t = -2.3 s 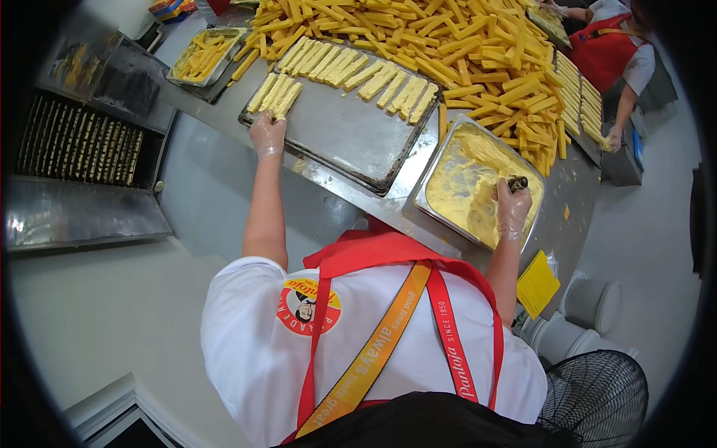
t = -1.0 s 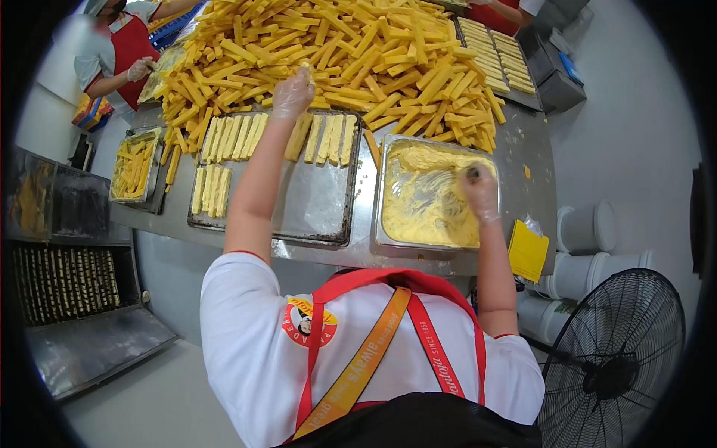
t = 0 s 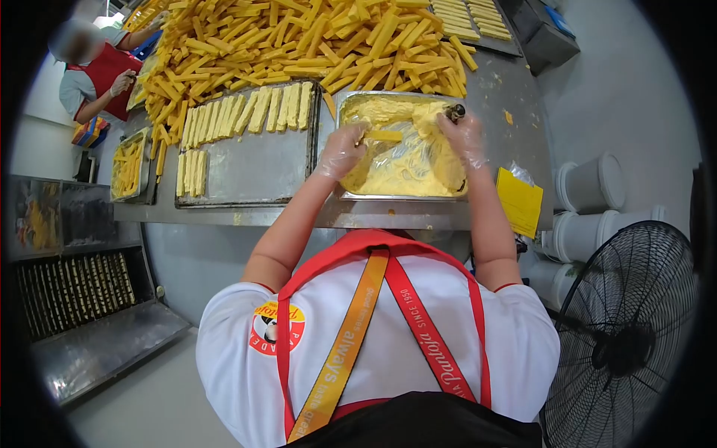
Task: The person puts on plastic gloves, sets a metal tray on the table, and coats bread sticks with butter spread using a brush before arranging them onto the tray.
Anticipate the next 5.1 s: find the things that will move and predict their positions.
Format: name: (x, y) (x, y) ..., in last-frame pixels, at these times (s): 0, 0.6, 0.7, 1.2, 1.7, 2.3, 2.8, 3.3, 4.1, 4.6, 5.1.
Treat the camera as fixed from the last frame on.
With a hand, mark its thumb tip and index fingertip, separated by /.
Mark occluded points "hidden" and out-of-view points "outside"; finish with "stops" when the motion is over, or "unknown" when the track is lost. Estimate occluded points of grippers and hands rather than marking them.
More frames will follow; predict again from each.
black-handled butter brush: (451, 113) (429, 120) (437, 116) (427, 118) (433, 113) (422, 122) (405, 126) (412, 121) (436, 119) (438, 116) (426, 126)
bread stick: (382, 136) (379, 136) (379, 134) (381, 137) (371, 148) (210, 168) stops
bread stick: hidden hidden hidden hidden hidden hidden hidden (296, 66) (380, 132) (381, 133) (376, 140)
left hand: (362, 144)/(366, 123) (361, 146)/(358, 118) (360, 145)/(357, 121) (360, 150)/(365, 140) (354, 160)/(355, 153) (210, 192)/(202, 191) (265, 91)/(266, 79) (286, 73)/(289, 67) (364, 142)/(357, 124) (364, 147)/(358, 127) (365, 149)/(358, 141)
right hand: (439, 118)/(445, 120) (414, 121)/(415, 125) (419, 117)/(423, 120) (415, 118)/(415, 123) (416, 118)/(422, 123) (406, 126)/(415, 131) (393, 124)/(402, 124) (398, 127)/(405, 128) (421, 120)/(423, 123) (422, 119)/(425, 124) (411, 125)/(411, 132)

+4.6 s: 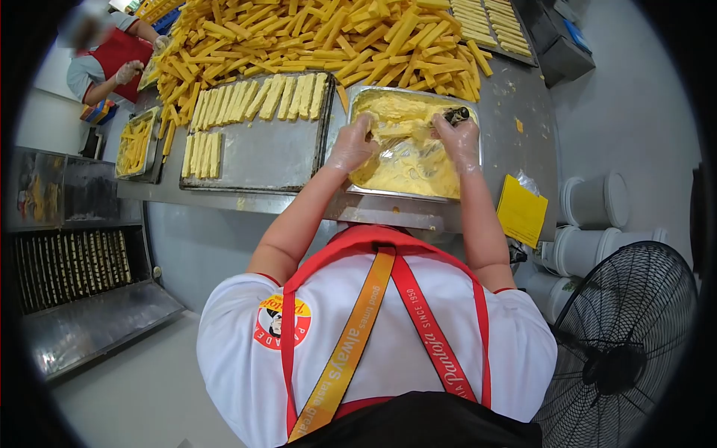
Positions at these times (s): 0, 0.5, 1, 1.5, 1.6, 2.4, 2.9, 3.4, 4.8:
black-handled butter brush: (450, 118) (437, 126) (445, 124) (447, 121) (467, 115) (453, 118) (455, 141) (452, 115) (448, 127)
bread stick: (392, 130) (386, 136) (225, 153) stops
bread stick: hidden hidden hidden hidden hidden (321, 49) (387, 130) (394, 128) (231, 151)
left hand: (374, 142)/(369, 122) (375, 143)/(368, 135) (224, 168)/(219, 170) (221, 149)/(204, 143) (236, 117)/(223, 107) (311, 52)/(311, 45) (373, 131)/(372, 115) (377, 132)/(376, 117) (232, 169)/(225, 169)
right hand: (434, 119)/(437, 124) (423, 124)/(423, 131) (428, 123)/(431, 128) (429, 122)/(433, 126) (444, 114)/(449, 118) (440, 114)/(447, 114) (445, 151)/(448, 149) (433, 117)/(435, 117) (431, 124)/(436, 128)

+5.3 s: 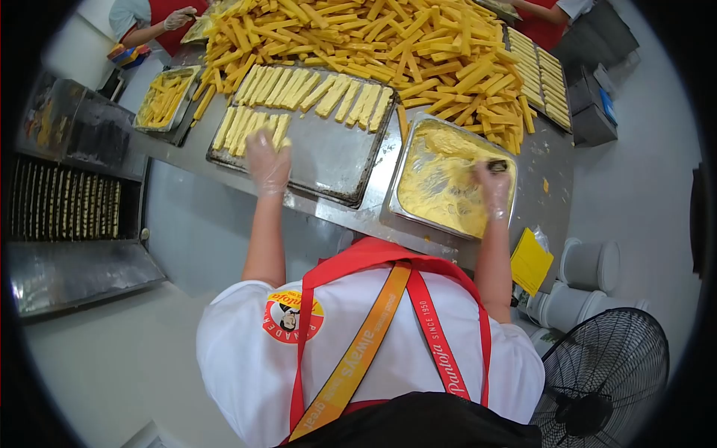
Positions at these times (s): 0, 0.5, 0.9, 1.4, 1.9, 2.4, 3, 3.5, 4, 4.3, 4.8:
black-handled butter brush: (494, 167) (507, 161) (504, 175) (506, 173) (501, 170) (500, 177) (493, 173) (511, 167) (483, 170) (509, 173) (506, 203)
bread stick: hidden (403, 69) (432, 83) (445, 165) (445, 167) (441, 166) (288, 139) stops
bread stick: hidden hidden hidden hidden hidden hidden hidden hidden (403, 61) (417, 62) (451, 175)
left hand: (283, 142)/(269, 130) (408, 94)/(409, 89) (417, 91)/(418, 82) (432, 166)/(439, 147) (431, 172)/(436, 154) (431, 174)/(428, 167) (282, 163)/(276, 165) (311, 130)/(300, 111) (403, 84)/(405, 75) (411, 84)/(414, 72) (433, 174)/(439, 166)
right hand: (478, 161)/(478, 167) (487, 156)/(491, 159) (494, 173)/(498, 169) (495, 170)/(491, 172) (487, 171)/(487, 175) (489, 173)/(487, 173) (477, 170)/(478, 175) (492, 166)/(496, 167) (473, 166)/(480, 166) (498, 170)/(504, 168) (495, 212)/(498, 210)

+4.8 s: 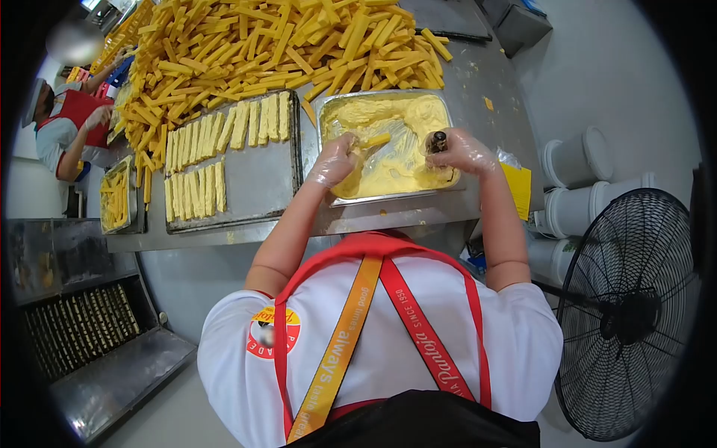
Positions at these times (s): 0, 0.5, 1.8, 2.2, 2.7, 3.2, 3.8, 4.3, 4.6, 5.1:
black-handled butter brush: (437, 143) (428, 117) (381, 149) (370, 150) (407, 124) (435, 111) (435, 132) (436, 135) (438, 125) (422, 132)
bread stick: (373, 142) (371, 135) (246, 157) (229, 182) stops
bread stick: hidden hidden hidden hidden hidden (318, 63) (367, 167) (378, 170) (378, 148) (375, 149)
left hand: (352, 152)/(355, 141) (352, 151)/(347, 134) (247, 190)/(239, 187) (235, 208)/(225, 209) (300, 117)/(294, 102) (321, 85)/(320, 83) (347, 119)/(342, 111) (354, 156)/(357, 148) (356, 153)/(352, 138) (356, 160)/(348, 131)
right hand: (429, 158)/(433, 154) (413, 124)/(416, 121) (370, 154)/(373, 155) (360, 161)/(363, 156) (393, 135)/(397, 137) (415, 116)/(422, 113) (425, 145)/(429, 142) (431, 148)/(434, 139) (421, 128)/(422, 127) (406, 135)/(405, 141)

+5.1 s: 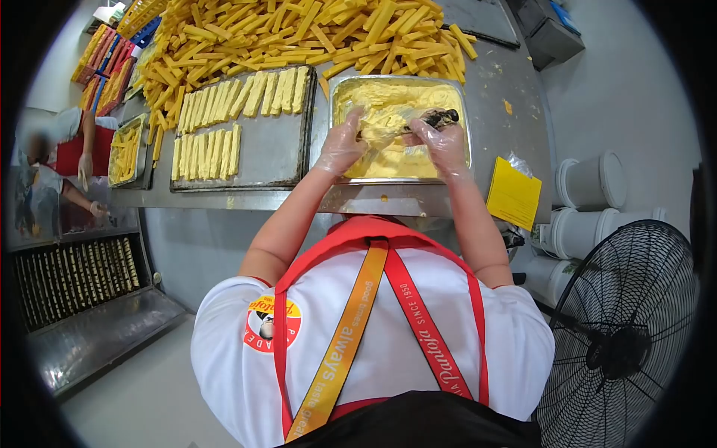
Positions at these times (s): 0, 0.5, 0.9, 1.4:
black-handled butter brush: (432, 120) (443, 116) (443, 106) (414, 132)
bread stick: (383, 130) (383, 133) (384, 136) (281, 134)
left hand: (364, 140)/(360, 111) (363, 143)/(362, 132) (364, 147)/(365, 140) (282, 161)/(274, 157)
right hand: (416, 120)/(414, 127) (427, 117)/(431, 117) (426, 108)/(428, 112) (396, 141)/(397, 139)

